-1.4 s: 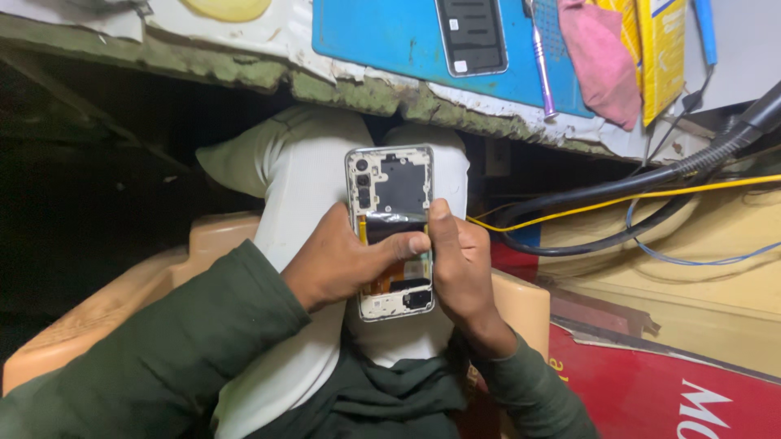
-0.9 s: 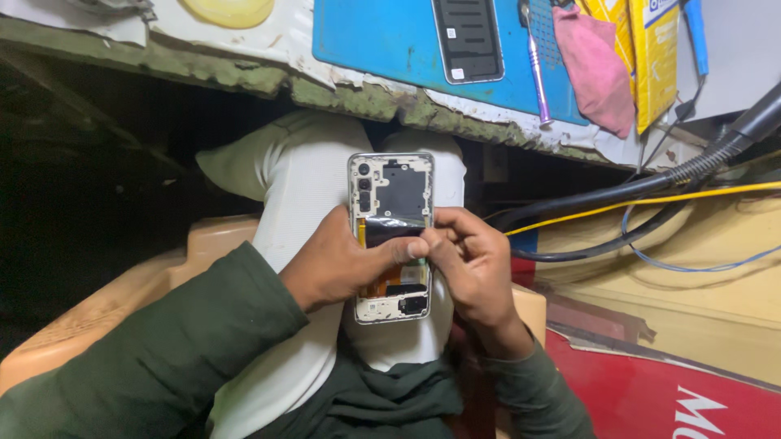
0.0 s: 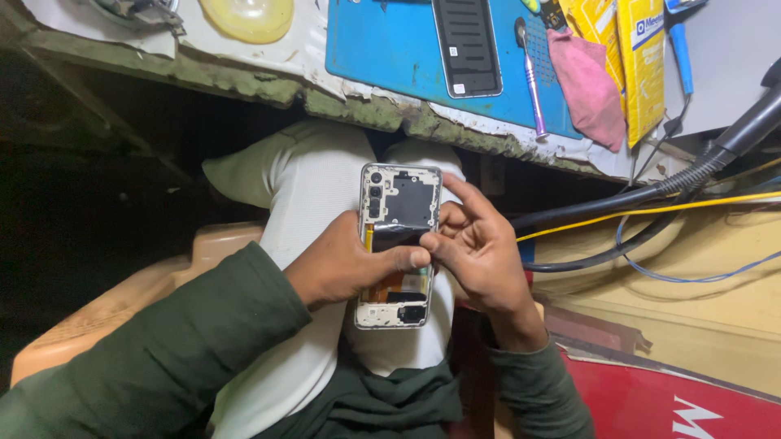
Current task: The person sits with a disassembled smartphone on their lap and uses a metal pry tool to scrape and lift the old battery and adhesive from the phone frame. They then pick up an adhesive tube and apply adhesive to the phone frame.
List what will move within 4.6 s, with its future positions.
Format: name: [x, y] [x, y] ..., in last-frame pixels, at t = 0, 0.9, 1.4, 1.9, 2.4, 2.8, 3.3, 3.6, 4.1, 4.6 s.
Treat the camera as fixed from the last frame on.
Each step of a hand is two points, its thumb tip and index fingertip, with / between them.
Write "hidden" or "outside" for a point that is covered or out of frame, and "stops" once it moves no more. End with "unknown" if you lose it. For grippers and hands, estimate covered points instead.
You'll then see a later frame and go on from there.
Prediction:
opened smartphone without back cover: [398, 246] [400, 260] [399, 270] [401, 272] [401, 269] [399, 257] [361, 353] [386, 364] [395, 369] [435, 384]
red and white adhesive tube: hidden hidden hidden hidden hidden outside outside outside [529, 124] [472, 389]
left hand: [424, 258]/[429, 230] [425, 274]/[437, 247] [422, 290]/[416, 271] [425, 293]/[417, 281] [420, 294]/[418, 275] [415, 282]/[435, 228] [378, 345]/[386, 327] [406, 357]/[370, 291] [378, 372]/[382, 298] [365, 386]/[405, 360]
right hand: [437, 239]/[447, 178] [446, 232]/[445, 192] [457, 203]/[445, 201] [464, 207]/[450, 210] [484, 208]/[472, 202] [465, 213]/[464, 202] [488, 192]/[482, 173] outside [565, 161]/[555, 105] [501, 413]/[482, 379]

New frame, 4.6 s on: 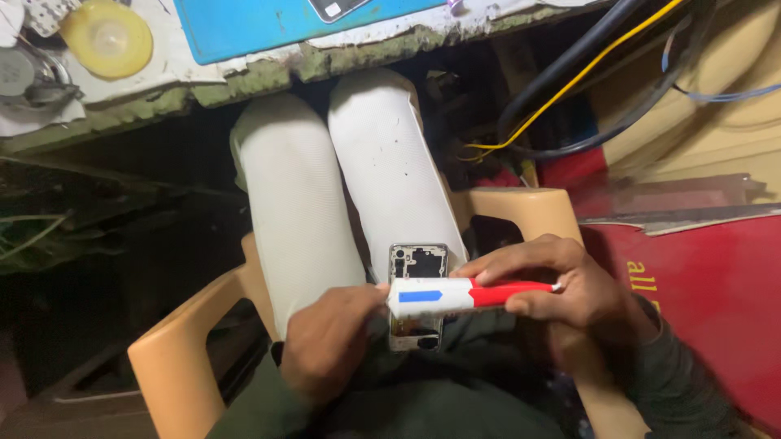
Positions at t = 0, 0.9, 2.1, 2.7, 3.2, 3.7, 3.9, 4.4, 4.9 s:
opened smartphone without back cover: [417, 298] [417, 298] [415, 296] [370, 201] [336, 186] [320, 198] [330, 220] [323, 201] [339, 198]
red and white adhesive tube: [470, 295] [580, 226] [547, 206] [558, 182] [525, 235] [620, 212] [627, 217] [539, 253] [494, 295]
left hand: [361, 315]/[379, 285] [396, 163]/[380, 220] [441, 291]/[382, 239] [376, 216]/[369, 164] [311, 179]/[340, 152] [288, 193]/[332, 157] [267, 218]/[334, 168] [340, 194]/[337, 165] [285, 207]/[349, 163]
right hand: [510, 310]/[485, 283] [535, 243]/[528, 189] [510, 242]/[517, 163] [521, 215]/[518, 166] [477, 266]/[492, 214] [605, 234]/[604, 194] [583, 234]/[588, 206] [503, 278]/[518, 215] [507, 274]/[482, 207]

